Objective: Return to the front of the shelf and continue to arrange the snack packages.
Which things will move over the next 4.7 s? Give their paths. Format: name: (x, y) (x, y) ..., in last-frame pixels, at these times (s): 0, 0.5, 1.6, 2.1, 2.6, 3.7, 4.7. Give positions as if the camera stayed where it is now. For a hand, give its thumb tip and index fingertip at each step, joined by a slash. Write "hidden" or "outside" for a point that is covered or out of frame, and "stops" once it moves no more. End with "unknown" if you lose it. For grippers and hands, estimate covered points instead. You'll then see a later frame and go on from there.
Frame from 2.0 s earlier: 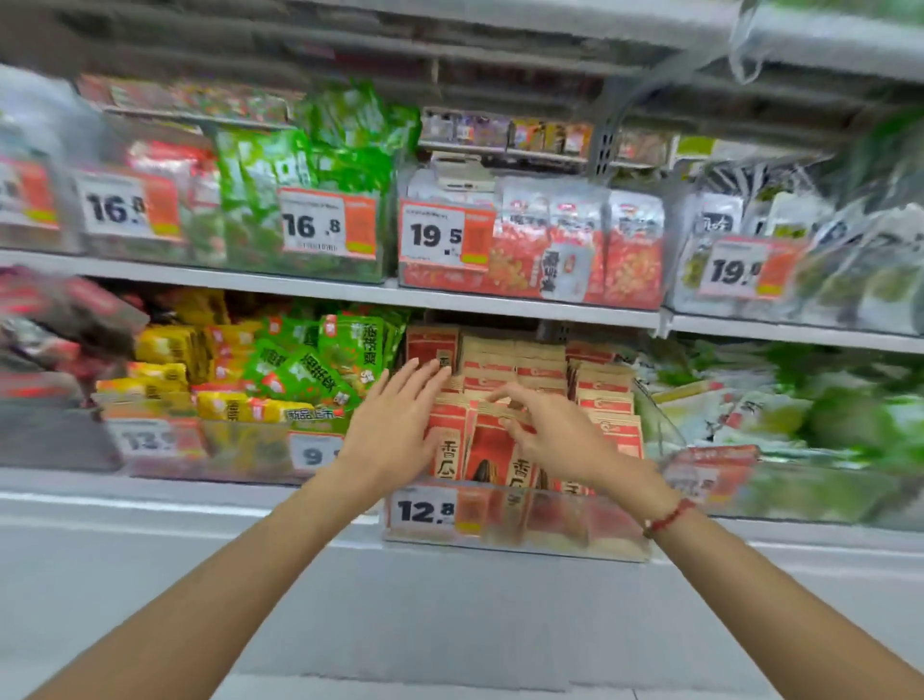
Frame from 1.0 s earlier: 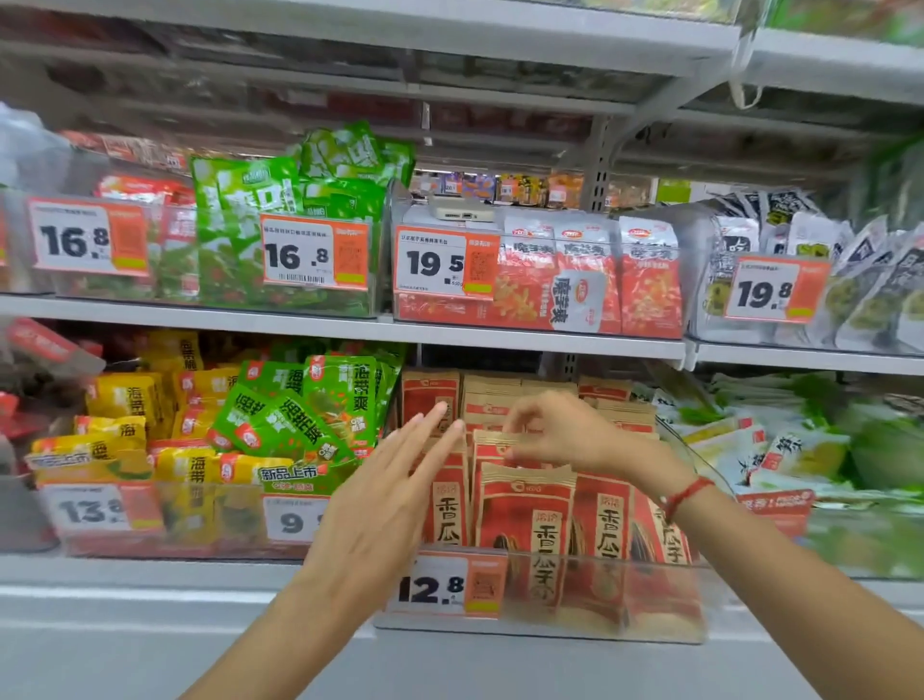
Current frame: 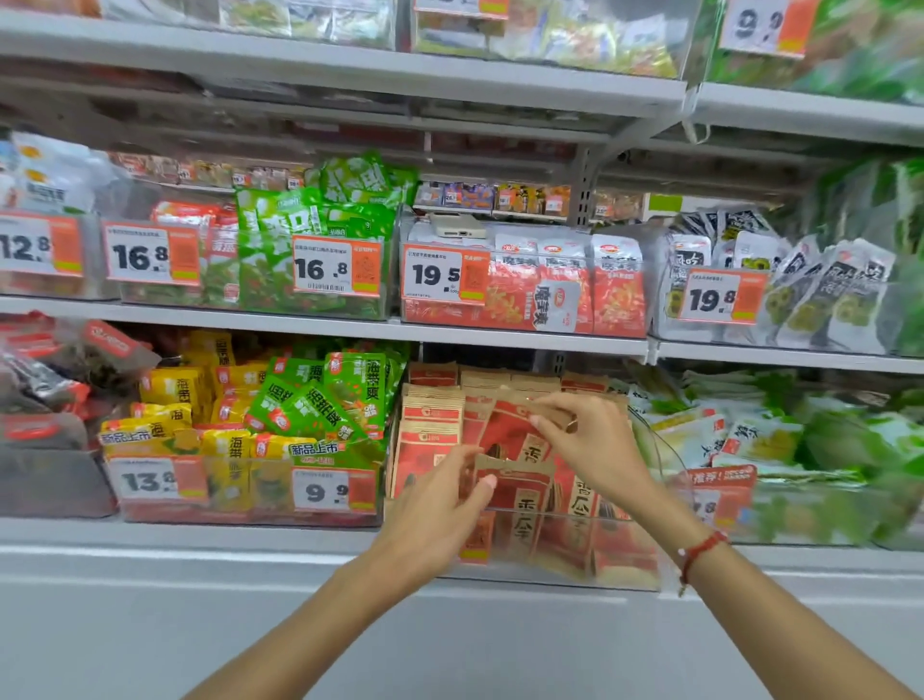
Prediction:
red and tan sunflower seed packet: (517, 437) (567, 386) (491, 525) (482, 567) (458, 519) (440, 490) (487, 560)
left hand: (492, 472)/(491, 446) (447, 462)/(451, 439) (509, 534)/(451, 464) (503, 587)/(482, 495) (484, 533)/(450, 463) (450, 488)/(446, 495) (502, 550)/(490, 505)
right hand: (530, 416)/(526, 404) (619, 381)/(623, 357) (516, 471)/(513, 453) (502, 497)/(481, 488) (482, 526)/(464, 487) (438, 576)/(483, 452) (508, 495)/(489, 497)

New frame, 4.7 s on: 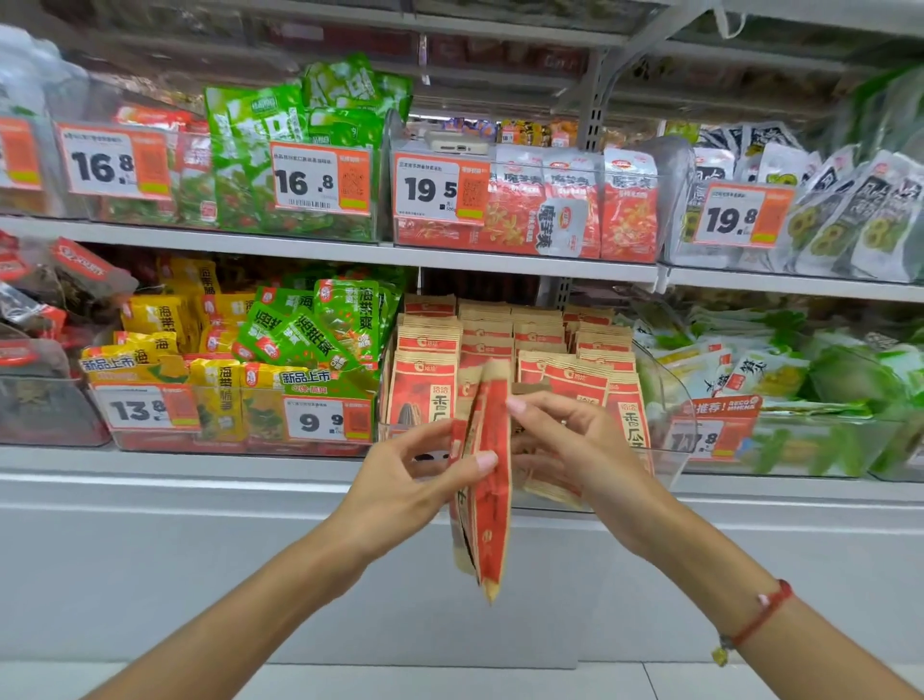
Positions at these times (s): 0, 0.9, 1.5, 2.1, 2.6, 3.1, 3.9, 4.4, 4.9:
red and tan sunflower seed packet: (482, 473) (475, 422) (417, 396) (570, 341) (550, 311) (514, 355) (486, 365) hidden hidden
left hand: (498, 461)/(486, 423) (450, 420)/(439, 393) (434, 385)/(435, 370) (479, 397)/(472, 368) (478, 390)/(494, 388) (479, 328)/(482, 300) (453, 330)/(455, 342) (423, 410)/(428, 373) (421, 402)/(430, 370)
right hand: (506, 409)/(486, 412) (499, 448)/(498, 391) (447, 483)/(434, 401) (597, 326)/(602, 301) (567, 308)/(570, 295) (535, 349)/(533, 348) (515, 360)/(504, 384) (478, 368)/(478, 335) (489, 352)/(478, 332)

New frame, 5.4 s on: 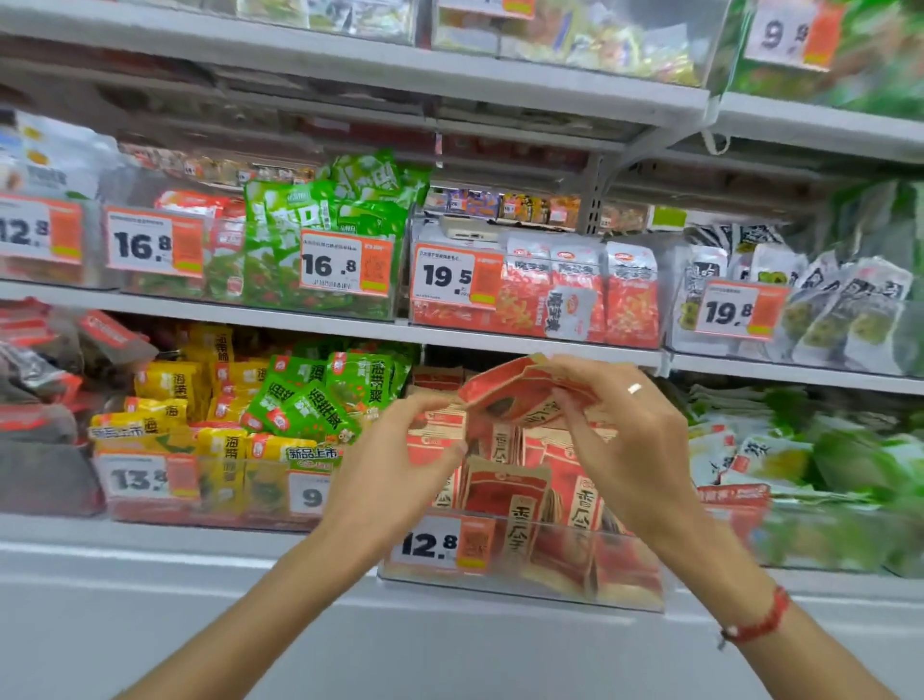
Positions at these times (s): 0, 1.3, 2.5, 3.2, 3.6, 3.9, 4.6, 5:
red and tan sunflower seed packet: (523, 390) (506, 592) (472, 605) (431, 502) (452, 487) (463, 496) (496, 555) (447, 488)
left hand: (469, 438)/(460, 391) (488, 562)/(485, 546) (475, 561)/(483, 528) (419, 480)/(410, 464) (438, 482)/(430, 461) (446, 497)/(430, 485) (503, 563)/(483, 511) (463, 500)/(425, 459)
right hand: (557, 394)/(551, 355) (552, 504)/(538, 508) (492, 531)/(469, 521) (468, 586)/(467, 504) (514, 542)/(509, 483) (468, 600)/(497, 466) (519, 508)/(500, 489) (481, 548)/(472, 485)

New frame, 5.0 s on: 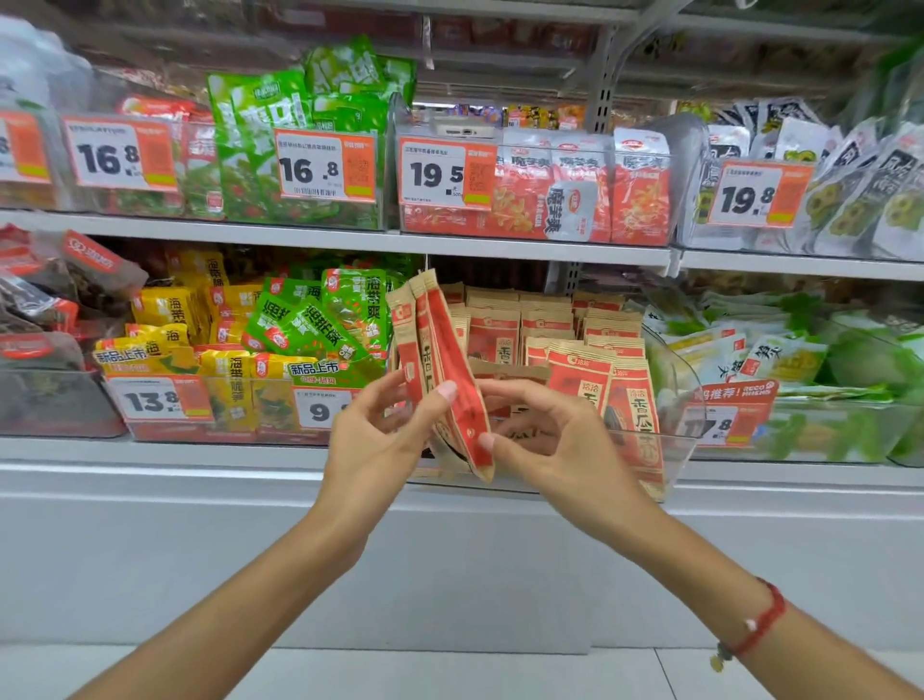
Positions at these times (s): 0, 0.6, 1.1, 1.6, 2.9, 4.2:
red and tan sunflower seed packet: (440, 378) (487, 388) (466, 382) (492, 414) (494, 358) (505, 376)
left hand: (454, 385)/(420, 356) (484, 414)/(463, 378) (477, 373)/(487, 371) (458, 409)/(474, 381) (465, 340)/(458, 285) (420, 337)/(408, 303)
right hand: (476, 433)/(466, 375) (524, 400)/(519, 359) (489, 415)/(488, 378) (512, 393)/(520, 335) (508, 362)/(512, 346) (489, 331)/(488, 319)

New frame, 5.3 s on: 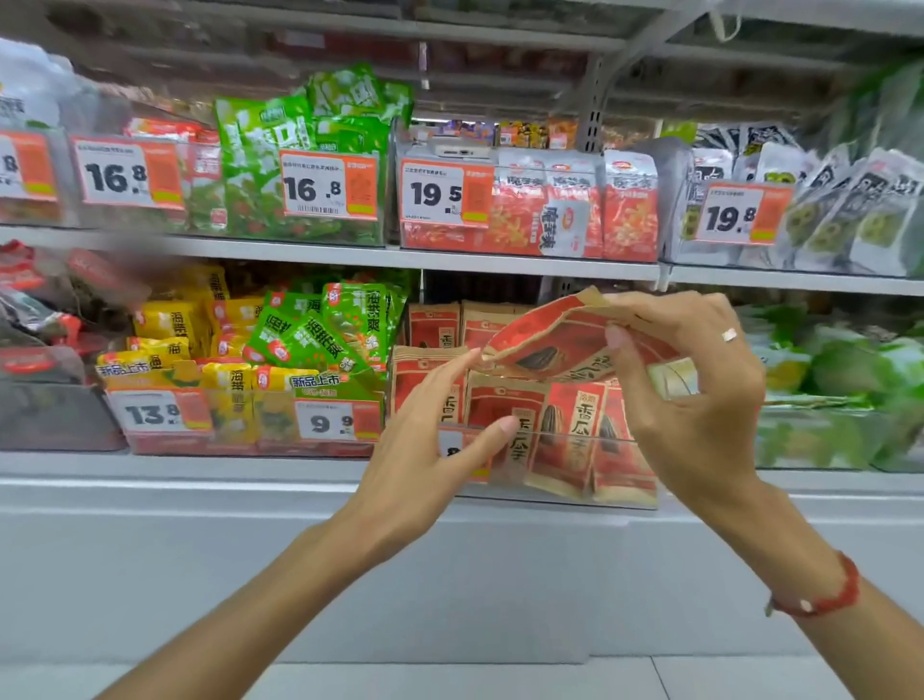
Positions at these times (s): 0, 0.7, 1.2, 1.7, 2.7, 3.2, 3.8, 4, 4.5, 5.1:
red and tan sunflower seed packet: (570, 341) (499, 452) (476, 428) (476, 451) (466, 403) (457, 405) (509, 458) (516, 458) (509, 405) (501, 378)
left hand: (517, 420)/(487, 339) (473, 441)/(471, 437) (445, 407)/(449, 407) (503, 437)/(467, 384) (475, 393)/(439, 363) (481, 401)/(470, 390) (524, 472)/(512, 402) (536, 472)/(513, 407) (490, 399)/(469, 370) (503, 379)/(516, 368)
right hand: (610, 324)/(606, 296) (537, 396)/(530, 396) (498, 463)/(492, 430) (494, 464)/(481, 446) (497, 420)/(493, 379) (452, 488)/(503, 369) (531, 388)/(514, 386) (536, 394)/(522, 393) (541, 425)/(534, 387) (525, 412)/(530, 368)

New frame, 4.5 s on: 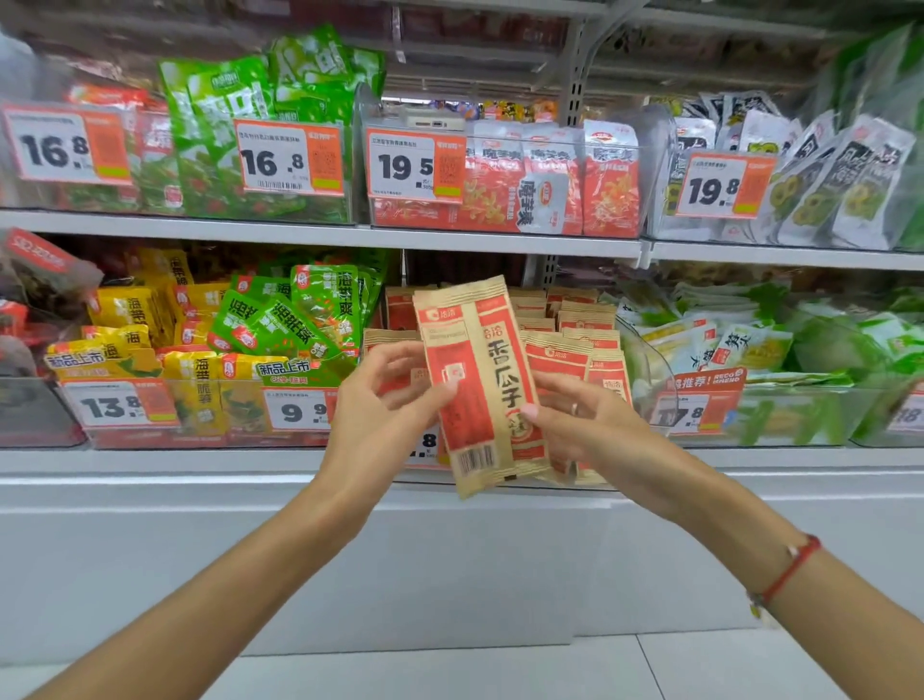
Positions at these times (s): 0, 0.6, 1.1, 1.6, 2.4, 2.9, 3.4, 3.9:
red and tan sunflower seed packet: (481, 385) (468, 356) (482, 416) (565, 261) (480, 356) hidden hidden hidden
red and tan sunflower seed packet: hidden hidden hidden (466, 322) (466, 322) (462, 324) (466, 338) (464, 301)
left hand: (461, 380)/(439, 350) (468, 356)/(485, 345) (470, 380)/(474, 328) (352, 318)/(362, 311) (394, 321)/(395, 332) (363, 302)/(376, 304) (369, 315)/(375, 306) (364, 307)/(372, 313)
right hand: (515, 406)/(508, 366) (496, 392)/(499, 344) (499, 372)/(518, 295) (597, 256)/(602, 215) (470, 349)/(459, 354) (469, 316)/(460, 310) (468, 320)/(461, 311) (500, 279)/(476, 267)

